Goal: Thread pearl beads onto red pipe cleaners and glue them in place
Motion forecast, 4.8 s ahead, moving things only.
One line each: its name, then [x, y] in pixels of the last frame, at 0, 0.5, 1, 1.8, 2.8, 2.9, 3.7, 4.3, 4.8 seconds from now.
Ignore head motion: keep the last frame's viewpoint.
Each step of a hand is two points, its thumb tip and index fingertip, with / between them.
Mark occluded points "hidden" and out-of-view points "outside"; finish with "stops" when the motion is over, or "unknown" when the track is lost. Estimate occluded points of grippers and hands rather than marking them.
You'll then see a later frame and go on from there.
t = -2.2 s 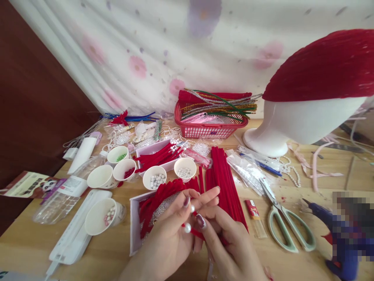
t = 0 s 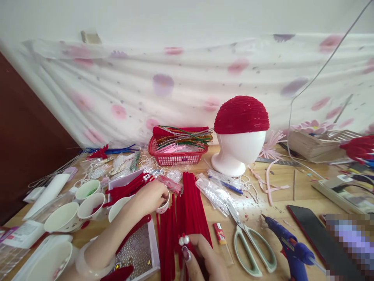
pair of red pipe cleaners with pearl tips: hidden [181, 248] [158, 250] [151, 252] [149, 247] [150, 246] [148, 242] [139, 263] [137, 266]
small white pearl bead: hidden hidden hidden hidden [140, 236] [139, 234] [142, 233] [128, 262] [127, 265]
left hand: [171, 200]/[169, 202] [155, 213]/[154, 213] [148, 229]/[150, 226] [145, 229]/[145, 231] [143, 236]/[142, 236] [140, 233]/[140, 234] [135, 224]/[136, 229] [134, 231]/[141, 234] [132, 234]/[141, 233]

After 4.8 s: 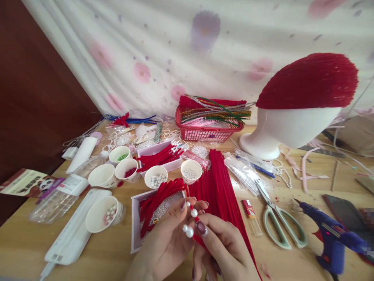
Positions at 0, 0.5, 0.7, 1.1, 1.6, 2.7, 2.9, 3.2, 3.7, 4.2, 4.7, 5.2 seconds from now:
pair of red pipe cleaners with pearl tips: [196, 231] [198, 232] [197, 234] [197, 232] [200, 233] [202, 230] [202, 229] [203, 221] [207, 224] [207, 221] [202, 213] [197, 217]
small white pearl bead: [185, 228] [188, 230] [187, 233] [186, 230] [189, 231] [192, 226] [192, 225] [196, 209] hidden hidden hidden hidden
small white pearl bead: [188, 204] [192, 206] [192, 207] [190, 209] [195, 212] [201, 213] [201, 212] [208, 203] [214, 211] [214, 208] [206, 199] hidden
left hand: [189, 203]/[192, 202] [195, 205]/[195, 204] [196, 205]/[196, 208] [193, 207]/[195, 210] [197, 210]/[199, 212] [205, 212]/[201, 214] [203, 210]/[202, 210] [198, 210]/[196, 202] [205, 212]/[205, 211] [203, 210]/[204, 209] [199, 202]/[198, 199] [205, 211]/[208, 213]
right hand: [194, 220]/[178, 238] [198, 221]/[182, 239] [197, 223]/[185, 240] [196, 221]/[185, 241] [201, 223]/[187, 243] [202, 223]/[195, 246] [204, 220]/[193, 239] [207, 215]/[200, 229] [206, 216]/[205, 235] [205, 214]/[203, 236] [201, 214]/[194, 233] [198, 223]/[195, 240]

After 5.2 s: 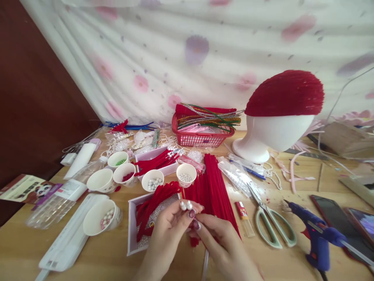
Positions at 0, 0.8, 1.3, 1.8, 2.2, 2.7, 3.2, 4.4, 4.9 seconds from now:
pair of red pipe cleaners with pearl tips: [191, 217] [210, 228] [208, 224] [210, 225] [209, 225] [208, 227] [212, 233] [209, 221] [212, 223]
left hand: [196, 210]/[201, 213] [215, 226]/[209, 245] [210, 222]/[209, 237] [213, 224]/[214, 238] [212, 224]/[214, 237] [214, 226]/[215, 243] [216, 232]/[220, 249] [212, 221]/[219, 245] [215, 224]/[221, 243]
right hand: [191, 222]/[189, 240] [215, 225]/[211, 219] [212, 219]/[208, 213] [214, 220]/[211, 219] [214, 221]/[211, 220] [214, 225]/[213, 225] [216, 229]/[215, 231] [211, 216]/[210, 215] [214, 215]/[210, 212]

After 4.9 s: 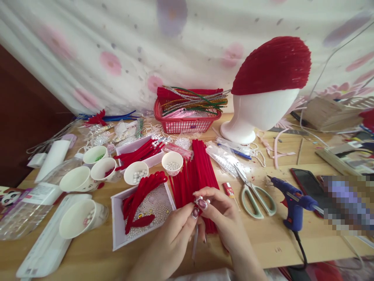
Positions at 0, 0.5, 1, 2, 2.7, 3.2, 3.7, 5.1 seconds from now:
pair of red pipe cleaners with pearl tips: [198, 208] [199, 204] [199, 202] [187, 207] [175, 242] [172, 258] [170, 253] [172, 255]
blue hot glue gun: [293, 200] [293, 200] [293, 200] [293, 200] [296, 248] [240, 267] [226, 268] [236, 260]
left hand: [200, 208]/[208, 224] [202, 202]/[212, 215] [202, 202]/[204, 221] [192, 202]/[201, 205] [166, 243]/[178, 232] [164, 260]/[176, 245] [164, 256]/[176, 241] [166, 255]/[180, 242]
right hand: [198, 199]/[195, 197] [201, 198]/[196, 195] [203, 197]/[199, 199] [296, 211]/[311, 234] [291, 238]/[273, 234] [245, 275]/[230, 249] [244, 270]/[223, 264] [239, 263]/[232, 257]

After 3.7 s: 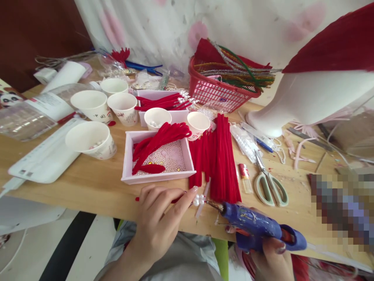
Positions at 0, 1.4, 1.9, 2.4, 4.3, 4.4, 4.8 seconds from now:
pair of red pipe cleaners with pearl tips: [187, 199] [189, 202] [187, 201] [188, 202] [211, 200] [212, 200] [222, 207]
blue hot glue gun: [257, 226] [258, 226] [258, 227] [257, 227] [302, 227] [302, 230] [298, 243]
left hand: [181, 200]/[196, 191] [181, 200]/[201, 192] [179, 199]/[199, 191] [181, 200]/[202, 191] [194, 196]/[219, 191] [195, 197]/[222, 192] [203, 204]/[232, 200]
right hand: [276, 235]/[236, 228] [255, 232]/[242, 227] unknown

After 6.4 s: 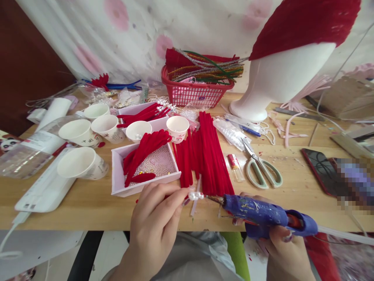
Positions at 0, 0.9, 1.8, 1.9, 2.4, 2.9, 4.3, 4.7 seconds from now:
pair of red pipe cleaners with pearl tips: [188, 198] [188, 198] [189, 196] [189, 195] [193, 200] [190, 206] [189, 192] [207, 202]
blue hot glue gun: [263, 215] [259, 211] [265, 220] [265, 222] [269, 228] [263, 224] [315, 177] [315, 177]
left hand: [174, 197]/[191, 191] [174, 197]/[191, 190] [176, 198]/[192, 192] [177, 198]/[192, 192] [180, 202]/[198, 200] [177, 206]/[195, 203] [194, 184]/[200, 190] [219, 199]/[224, 198]
right hand: [265, 225]/[242, 227] [287, 234]/[240, 214] unknown

